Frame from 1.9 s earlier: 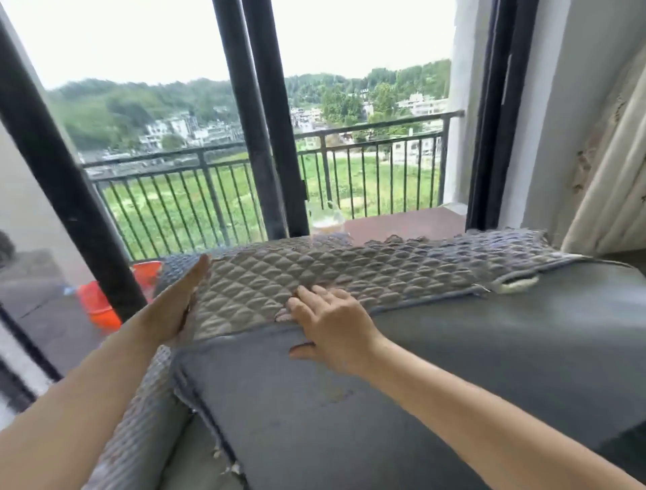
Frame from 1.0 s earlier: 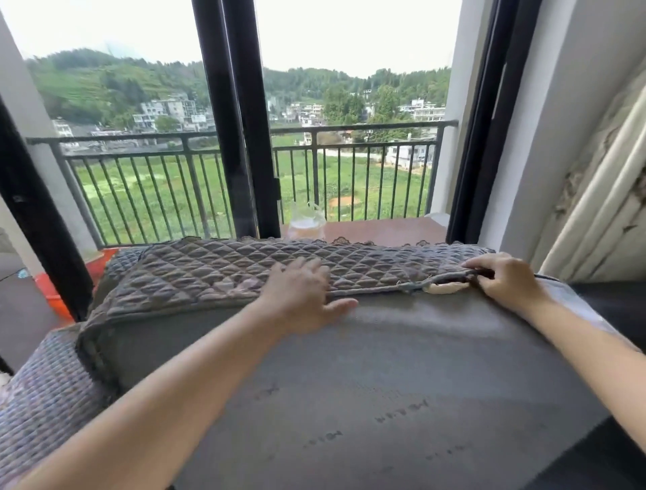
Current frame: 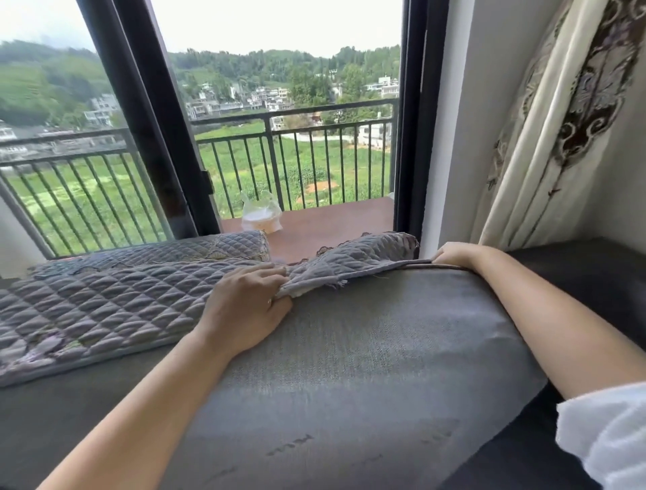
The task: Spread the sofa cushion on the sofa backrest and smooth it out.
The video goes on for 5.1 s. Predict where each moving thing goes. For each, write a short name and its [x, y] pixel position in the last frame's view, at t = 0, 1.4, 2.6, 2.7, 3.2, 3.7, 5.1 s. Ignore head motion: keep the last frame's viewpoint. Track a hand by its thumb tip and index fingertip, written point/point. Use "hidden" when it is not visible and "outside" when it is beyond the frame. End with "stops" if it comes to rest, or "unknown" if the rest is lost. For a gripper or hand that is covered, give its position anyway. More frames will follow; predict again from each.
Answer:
gray seat cushion with quilted floral cover: [283, 379] [266, 377] [300, 410] [302, 411] [299, 388] [315, 400] [245, 421]
left hand: [289, 298]/[288, 301] [425, 358]/[422, 278] [365, 314]/[328, 295] [338, 301]/[311, 281] [343, 343]/[304, 364] [422, 323]/[425, 275] [310, 317]/[247, 321]
right hand: [434, 267]/[426, 274] [476, 245]/[474, 245] [483, 340]/[499, 356] [491, 348]/[500, 359] [493, 315]/[502, 318] [495, 371]/[517, 371] [436, 323]/[445, 369]

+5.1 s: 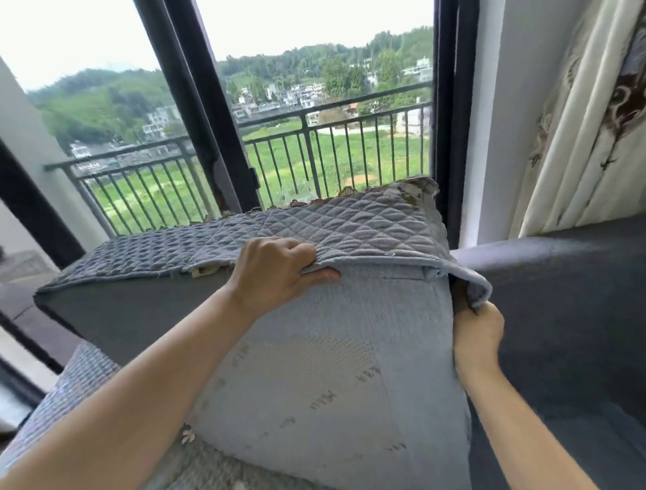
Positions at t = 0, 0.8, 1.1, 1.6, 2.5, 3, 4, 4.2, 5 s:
gray seat cushion with quilted floral cover: [293, 349] outside outside outside outside outside outside outside outside
left hand: [339, 261]/[291, 271] outside outside outside outside/[2, 326] [102, 441]/[102, 343] outside/[24, 303] outside/[28, 310] [70, 462]/[135, 349]
right hand: [458, 282]/[463, 318] outside outside/[4, 312] [72, 296]/[86, 284] [157, 300]/[172, 304] [164, 301]/[173, 306] [146, 287]/[137, 298] [163, 298]/[152, 311] [194, 315]/[187, 327]

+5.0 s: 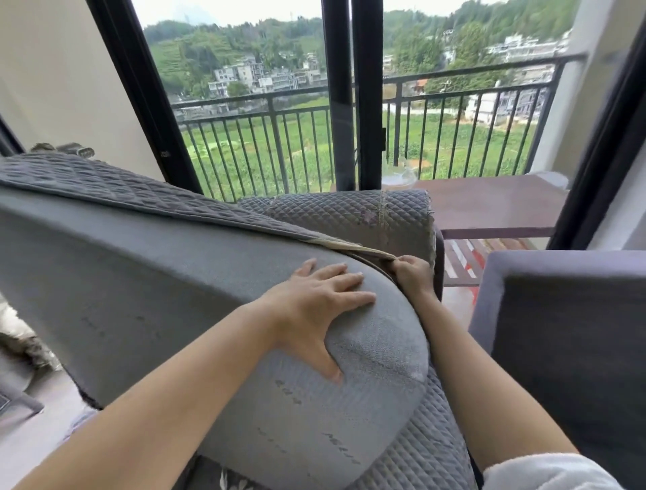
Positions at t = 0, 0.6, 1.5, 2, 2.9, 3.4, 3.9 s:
gray seat cushion with quilted floral cover: [212, 318] [233, 308] [260, 301] [249, 314] [221, 308] [202, 322] [200, 325]
left hand: [344, 374]/[381, 284] [351, 347]/[383, 272] [429, 394]/[441, 292] [390, 383]/[397, 297] [386, 364]/[372, 304] [357, 356]/[371, 297] [340, 346]/[341, 298]
right hand: [385, 265]/[385, 275] [410, 275]/[412, 277] [468, 310]/[458, 308] [435, 321]/[431, 328] [417, 359]/[419, 352] [403, 379]/[420, 418] [406, 378]/[410, 407]

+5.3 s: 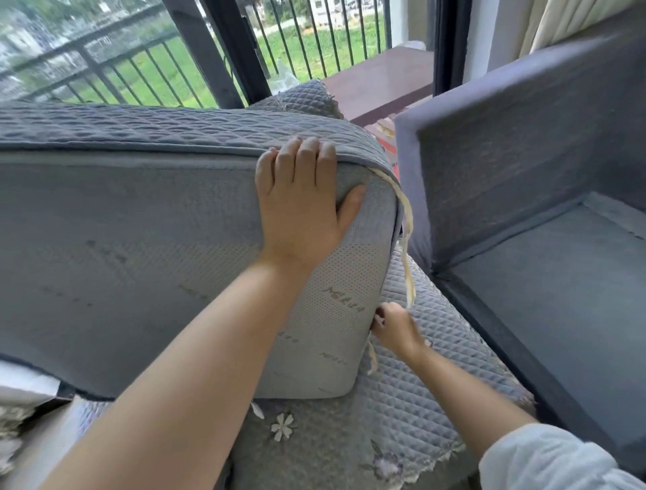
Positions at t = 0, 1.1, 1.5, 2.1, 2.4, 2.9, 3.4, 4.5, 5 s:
gray seat cushion with quilted floral cover: [187, 258] [259, 262] [235, 238] [212, 205] [208, 197] [175, 215] outside outside outside
left hand: [357, 173]/[319, 148] [332, 328]/[322, 296] [310, 292]/[304, 270] [252, 170]/[231, 158] [227, 142]/[203, 131] [150, 75]/[142, 77] outside outside outside
right hand: [372, 317]/[375, 318] [365, 304]/[363, 312] [369, 269]/[367, 271] [299, 108]/[308, 72] [277, 123]/[288, 103] [246, 139]/[270, 125] [79, 260]/[123, 216] outside outside

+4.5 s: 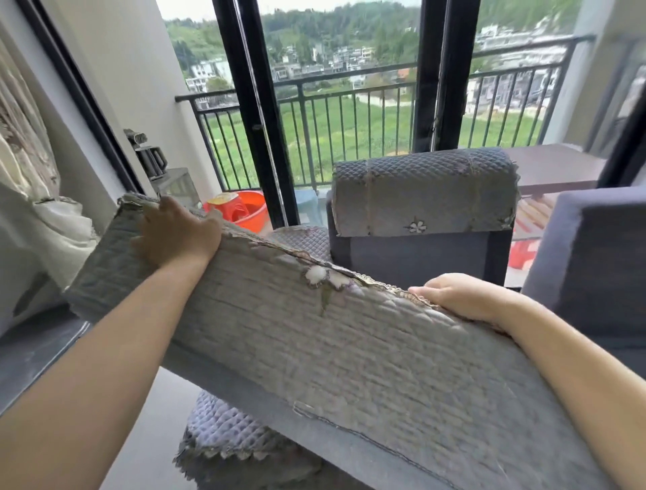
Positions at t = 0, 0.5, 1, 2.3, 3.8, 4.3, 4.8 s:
gray seat cushion with quilted floral cover: [343, 359] [262, 456] [320, 406] [328, 353] outside outside outside
left hand: [208, 208]/[170, 207] [194, 370]/[186, 366] [246, 348]/[218, 335] [280, 286]/[284, 287] outside outside outside
right hand: [404, 291]/[425, 318] [315, 406]/[331, 404] [320, 381]/[324, 363] [378, 301]/[374, 304] outside outside outside

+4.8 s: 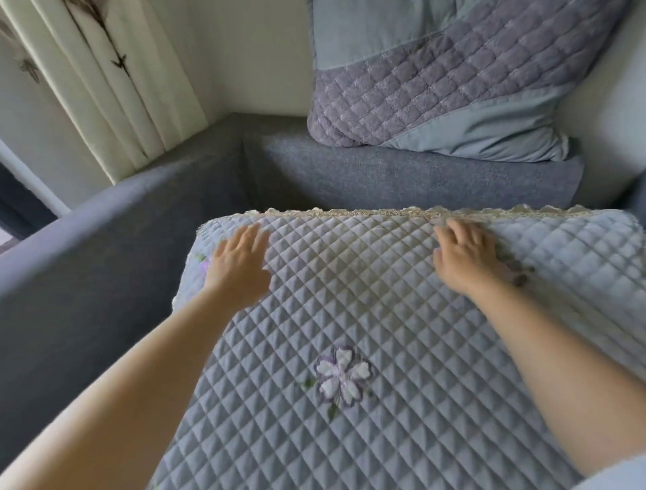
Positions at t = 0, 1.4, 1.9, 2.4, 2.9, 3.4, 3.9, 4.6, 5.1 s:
gray seat cushion with quilted floral cover: [394, 364] [376, 448] [354, 470] [314, 478] [312, 465] [314, 476] [330, 469] [339, 452] [357, 474]
left hand: [264, 261]/[265, 223] outside outside outside outside outside outside outside outside
right hand: [440, 249]/[439, 232] [378, 459]/[388, 435] outside/[352, 478] outside/[328, 474] outside outside outside outside outside

